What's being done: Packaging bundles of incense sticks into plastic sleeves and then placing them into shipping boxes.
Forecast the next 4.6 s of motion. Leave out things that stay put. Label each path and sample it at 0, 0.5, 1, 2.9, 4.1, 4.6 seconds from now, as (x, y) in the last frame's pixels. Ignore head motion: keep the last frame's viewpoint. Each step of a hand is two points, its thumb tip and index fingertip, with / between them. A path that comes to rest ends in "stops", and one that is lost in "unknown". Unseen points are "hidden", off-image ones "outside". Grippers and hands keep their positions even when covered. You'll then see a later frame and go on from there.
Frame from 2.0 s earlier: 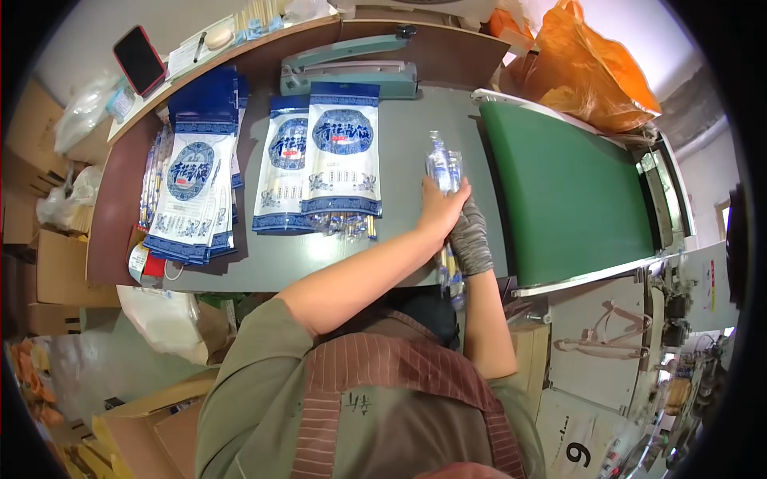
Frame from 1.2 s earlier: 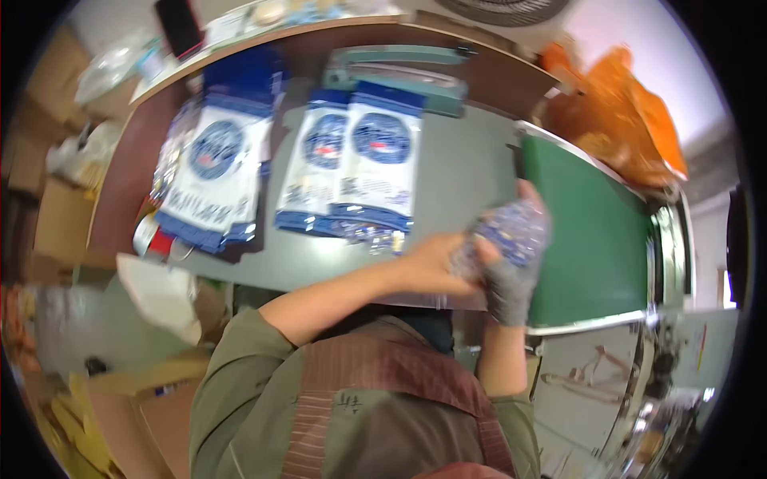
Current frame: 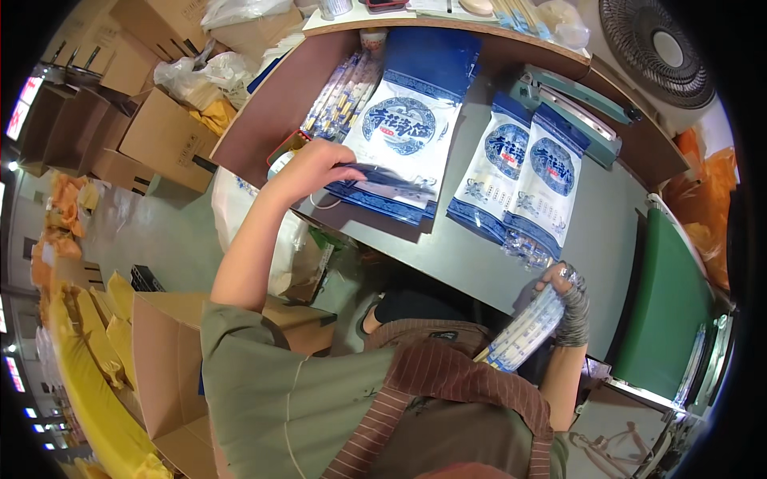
bundle of wrapped sticks: (525, 329) (536, 333) (557, 365) (536, 356) hidden hidden
blue and white plastic sleeve: (395, 138) (417, 144) (481, 199) (573, 253) (603, 299) (665, 172)
left hand: (356, 174)/(349, 168) (455, 157)/(433, 149) (515, 272)/(523, 254) (535, 291)/(544, 281) (609, 331)/(614, 319) unknown
right hand: (559, 277)/(548, 278) (569, 292)/(559, 290) (599, 331)/(587, 327) (552, 312)/(552, 304) (622, 360)/(637, 338) unknown

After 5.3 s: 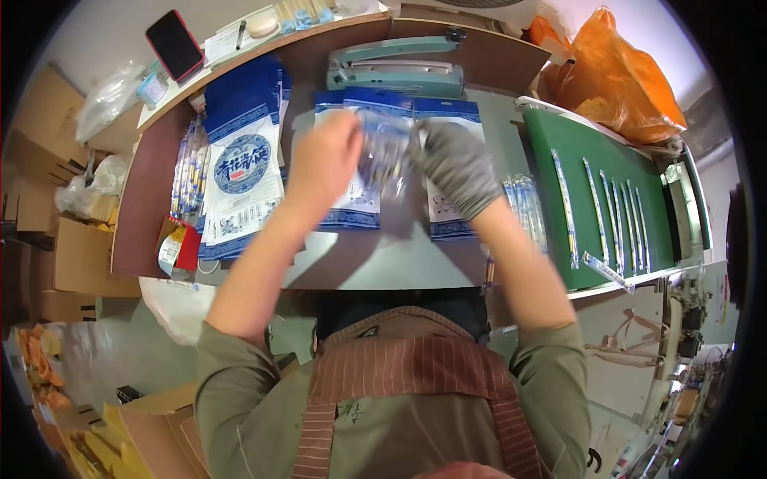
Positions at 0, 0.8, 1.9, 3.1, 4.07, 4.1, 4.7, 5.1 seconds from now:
bundle of wrapped sticks: (525, 216) (531, 231) (520, 239) (490, 224) (466, 270) (461, 269) (444, 286) (461, 296)
blue and white plastic sleeve: (383, 150) (421, 157) (321, 156) stops
left hand: (363, 138)/(361, 131) (406, 233)/(421, 213) (307, 163)/(315, 149) (495, 182)/(460, 164) (475, 312)/(492, 294) (468, 307)/(481, 290) (242, 224)/(235, 221) (248, 204)/(245, 196)
right hand: (413, 150)/(418, 130) (538, 255)/(541, 220) (596, 220)/(607, 211) (517, 197)/(533, 196) (471, 212)/(477, 172) (460, 221)/(463, 194) (445, 233)/(438, 232) (473, 242)/(467, 242)

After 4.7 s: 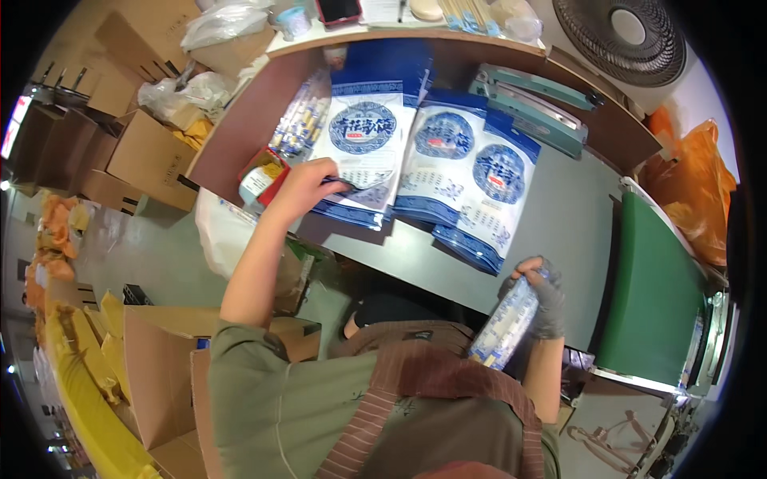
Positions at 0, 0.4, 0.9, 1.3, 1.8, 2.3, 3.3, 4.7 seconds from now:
bundle of wrapped sticks: (507, 321) (517, 335) (513, 327) (497, 313) (521, 306) hidden hidden hidden
blue and white plastic sleeve: (360, 144) (358, 130) (565, 270) (542, 217) (558, 236) (590, 200) (602, 172) (569, 238)
left hand: (341, 186)/(334, 181) (361, 170)/(361, 162) (524, 271)/(526, 272) (529, 262)/(536, 259) (538, 286)/(554, 288) (599, 128)/(627, 136) (616, 122)/(612, 110) (289, 132)/(279, 131)
right hand: (531, 274)/(524, 270) (550, 292)/(544, 289) (545, 283)/(536, 279) (522, 275)/(525, 267) (541, 300)/(561, 296) (656, 191)/(647, 177) (684, 239)/(683, 228) (669, 410)/(671, 400)

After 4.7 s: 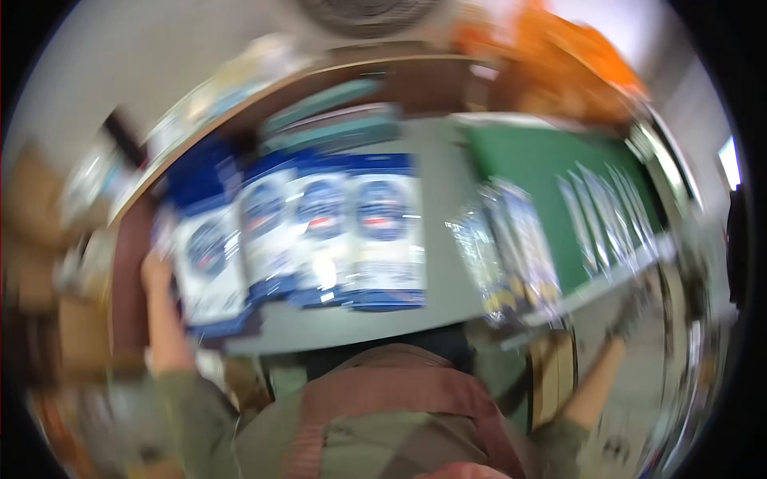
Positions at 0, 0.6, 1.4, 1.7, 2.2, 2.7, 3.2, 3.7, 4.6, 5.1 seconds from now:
bundle of wrapped sticks: (509, 251) (509, 251) (509, 251) (509, 251) (468, 238) (480, 219) (514, 221) (451, 315) (442, 321) (448, 330)
blue and white plastic sleeve: (210, 257) (210, 257) (210, 257) (210, 257) (210, 257) (210, 257) (210, 257) (210, 257) (211, 258) (402, 239)
single wrapped stick pack: hidden (152, 253) (176, 220) (435, 229) hidden hidden hidden hidden hidden hidden
left hand: (164, 255)/(159, 256) (151, 265)/(156, 272) (190, 256)/(193, 261) (430, 250)/(416, 233) (463, 231)/(427, 208) (468, 220)/(426, 207) (488, 293)/(470, 215) (420, 346)/(422, 322) (212, 279)/(210, 274) (446, 293)/(452, 276)
right hand: (634, 287)/(631, 277) (627, 244)/(638, 238) (605, 220)/(611, 212) (534, 248)/(545, 224) (482, 225)/(477, 223) (486, 217)/(470, 211) (466, 259)/(498, 188) (425, 287)/(420, 279) (406, 285)/(402, 281) (463, 303)/(458, 291)

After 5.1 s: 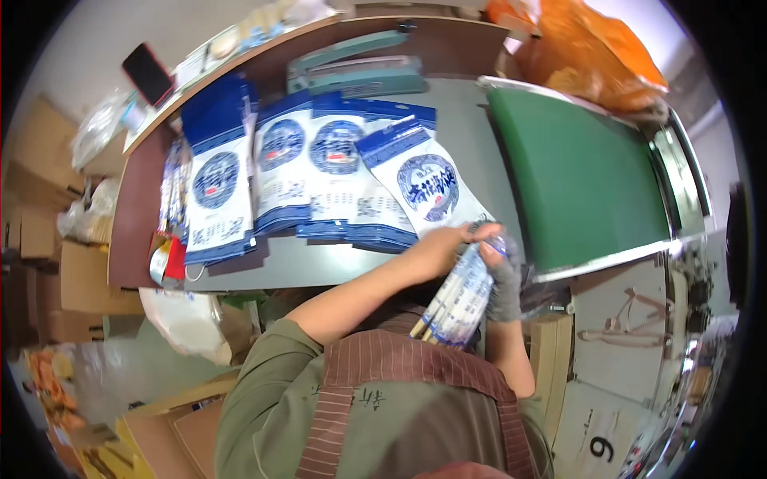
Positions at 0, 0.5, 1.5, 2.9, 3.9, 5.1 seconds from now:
bundle of wrapped sticks: (461, 297) (439, 300) hidden hidden hidden hidden
blue and white plastic sleeve: (425, 186) (428, 197) (485, 122) (180, 375) (238, 452) hidden
stack of filled blue and white sleeves: hidden hidden hidden hidden (320, 169) (298, 171)
left hand: (464, 249)/(472, 233) (445, 276)/(455, 267) (497, 57)/(493, 27) (220, 448)/(165, 391) (220, 437)/(221, 445) (264, 272)/(279, 257)
right hand: (483, 247)/(478, 237) (445, 299)/(455, 274) (519, 35)/(505, 31) (204, 263)/(215, 272) (366, 175)/(365, 153) (284, 142)/(282, 149)

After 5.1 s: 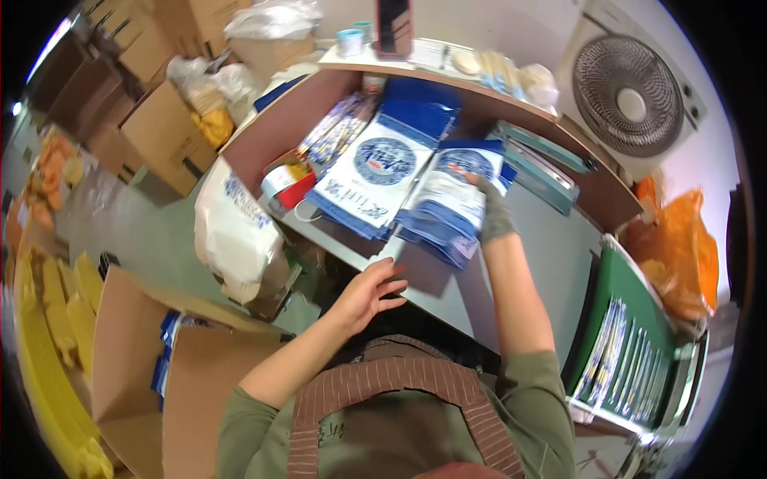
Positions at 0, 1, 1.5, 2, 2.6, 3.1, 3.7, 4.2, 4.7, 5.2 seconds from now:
bundle of wrapped sticks: (609, 353) (609, 353) (609, 353) (609, 353) (609, 353) (609, 353) (609, 353) (605, 347) (565, 306) (641, 280)
stack of filled blue and white sleeves: (453, 204) (209, 397) (156, 382) (156, 382) hidden hidden hidden hidden hidden hidden
single wrapped stick pack: hidden hidden hidden (327, 122) (509, 272) (590, 299) hidden hidden hidden hidden
left hand: (385, 262)/(394, 257) (187, 405)/(191, 409) (116, 304)/(116, 308) (323, 144)/(313, 147) (471, 288)/(475, 292) (568, 304)/(567, 305) (695, 264)/(707, 251) (566, 327)/(555, 300) (556, 280)/(544, 246) (598, 318)/(587, 242)
right hand: (461, 176)/(447, 177) (281, 229)/(273, 218) (376, 289)/(378, 269) (509, 378)/(514, 365) (555, 261)/(545, 246) (662, 451)/(666, 446) outside (562, 347)/(586, 329) (584, 333)/(587, 342) (577, 273)/(580, 257)

